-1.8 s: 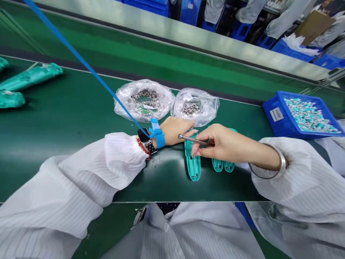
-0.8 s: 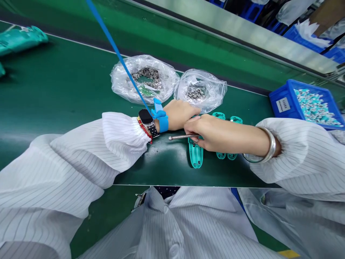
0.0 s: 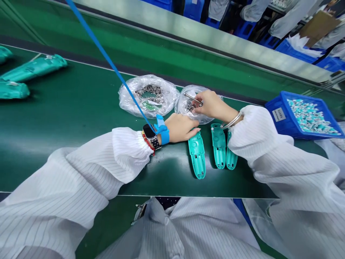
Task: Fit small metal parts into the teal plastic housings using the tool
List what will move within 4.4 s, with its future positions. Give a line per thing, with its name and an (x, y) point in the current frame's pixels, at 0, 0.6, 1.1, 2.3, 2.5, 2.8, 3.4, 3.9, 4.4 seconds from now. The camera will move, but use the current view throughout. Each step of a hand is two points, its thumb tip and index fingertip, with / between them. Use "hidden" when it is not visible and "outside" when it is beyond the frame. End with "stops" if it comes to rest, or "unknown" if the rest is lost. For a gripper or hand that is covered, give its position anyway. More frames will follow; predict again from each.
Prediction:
slim metal rod tool: (198, 101) (200, 99) (211, 98) (220, 151) (221, 147) (221, 145) (242, 141) (239, 139) (230, 137)
teal plastic housing: (197, 154) (196, 154) (196, 154) (203, 151) (205, 148) (206, 146) (198, 155) stops
right hand: (194, 111)/(195, 108) (196, 106)/(197, 108) (199, 102)/(198, 103) (208, 154)/(213, 145) (210, 150)/(216, 143) (210, 149)/(215, 144) (274, 103)/(260, 140) (258, 110)/(248, 141) (290, 114)/(240, 142)

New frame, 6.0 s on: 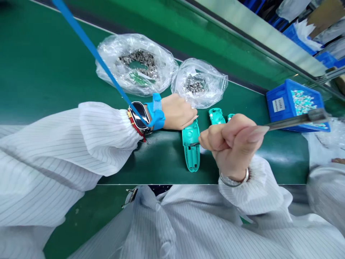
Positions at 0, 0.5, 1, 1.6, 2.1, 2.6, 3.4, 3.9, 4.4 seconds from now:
slim metal rod tool: (248, 132) (250, 121) (282, 123) (290, 144) (192, 83) (138, 63) (135, 66) (143, 39) (148, 37)
teal plastic housing: hidden hidden (190, 143) (271, 145) (276, 134) stops
teal plastic housing: (218, 122) (218, 122) (218, 122) (232, 135) (221, 139) (208, 141) (203, 148) hidden hidden
right hand: (268, 119)/(239, 147) (283, 102)/(247, 135) (311, 101)/(267, 136) (271, 136)/(271, 134) (189, 83)/(185, 87) (142, 70)/(139, 72) (141, 79)/(135, 74) (146, 62)/(144, 63) (142, 57)/(146, 56)

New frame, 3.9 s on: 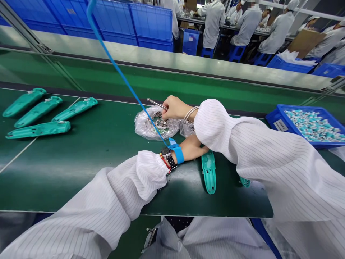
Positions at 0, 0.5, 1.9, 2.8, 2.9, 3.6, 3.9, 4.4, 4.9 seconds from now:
slim metal rod tool: (163, 107) (166, 106) (219, 167) (232, 177) (235, 176) (201, 124) (204, 121) (224, 127) (231, 162)
right hand: (165, 117)/(164, 118) (163, 116)/(166, 115) (218, 166)/(218, 172) (226, 177)/(221, 183) (227, 178)/(222, 183) (200, 129)/(198, 129) (200, 127)/(200, 128) (211, 134)/(210, 133) (218, 168)/(225, 166)

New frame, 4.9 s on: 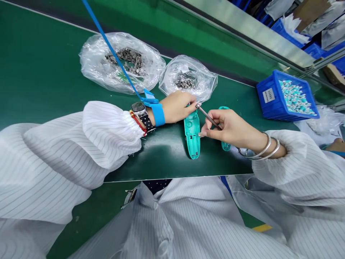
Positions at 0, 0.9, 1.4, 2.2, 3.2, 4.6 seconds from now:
slim metal rod tool: (218, 127) (218, 130) (218, 131) (264, 118) (245, 112) (242, 113)
teal plastic housing: (192, 134) (198, 128) (195, 129) (193, 135) (190, 137) (188, 137)
left hand: (199, 104)/(191, 112) (194, 103)/(188, 109) (195, 105)/(191, 109) (202, 110)/(187, 117) stops

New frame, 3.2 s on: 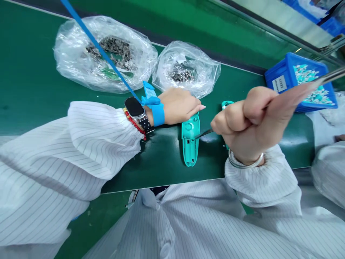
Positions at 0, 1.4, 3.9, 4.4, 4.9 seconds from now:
slim metal rod tool: (259, 110) (256, 112) outside outside (220, 135)
teal plastic housing: (190, 138) (191, 137) (271, 117) stops
teal plastic housing: (227, 109) (227, 109) (202, 142) (198, 137) (193, 136)
left hand: (204, 107)/(188, 111) (204, 106)/(191, 110) (206, 110)/(209, 101) (198, 107)/(205, 104) (207, 106)/(197, 106)

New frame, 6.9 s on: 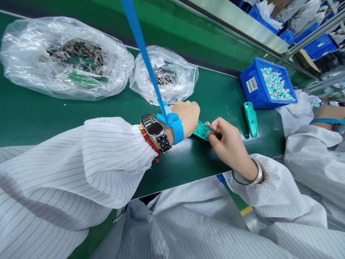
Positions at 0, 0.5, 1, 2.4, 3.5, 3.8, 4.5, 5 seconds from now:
slim metal rod tool: (217, 135) (236, 131) (174, 77) (230, 147) (219, 151) (219, 150) (275, 143) (275, 138)
teal plastic housing: (202, 131) (206, 139) (196, 151) stops
left hand: (189, 116)/(190, 115) (200, 114)/(193, 119) (208, 126)/(194, 124) (207, 123)/(192, 124) (207, 123)/(193, 123) (206, 123)/(194, 123) (208, 126)/(192, 125) (203, 121)/(190, 124)
right hand: (209, 135)/(216, 136) (216, 120)/(225, 124) (170, 89)/(169, 85) (213, 158)/(214, 156) (210, 150)/(206, 158) (206, 153)/(201, 158) unknown

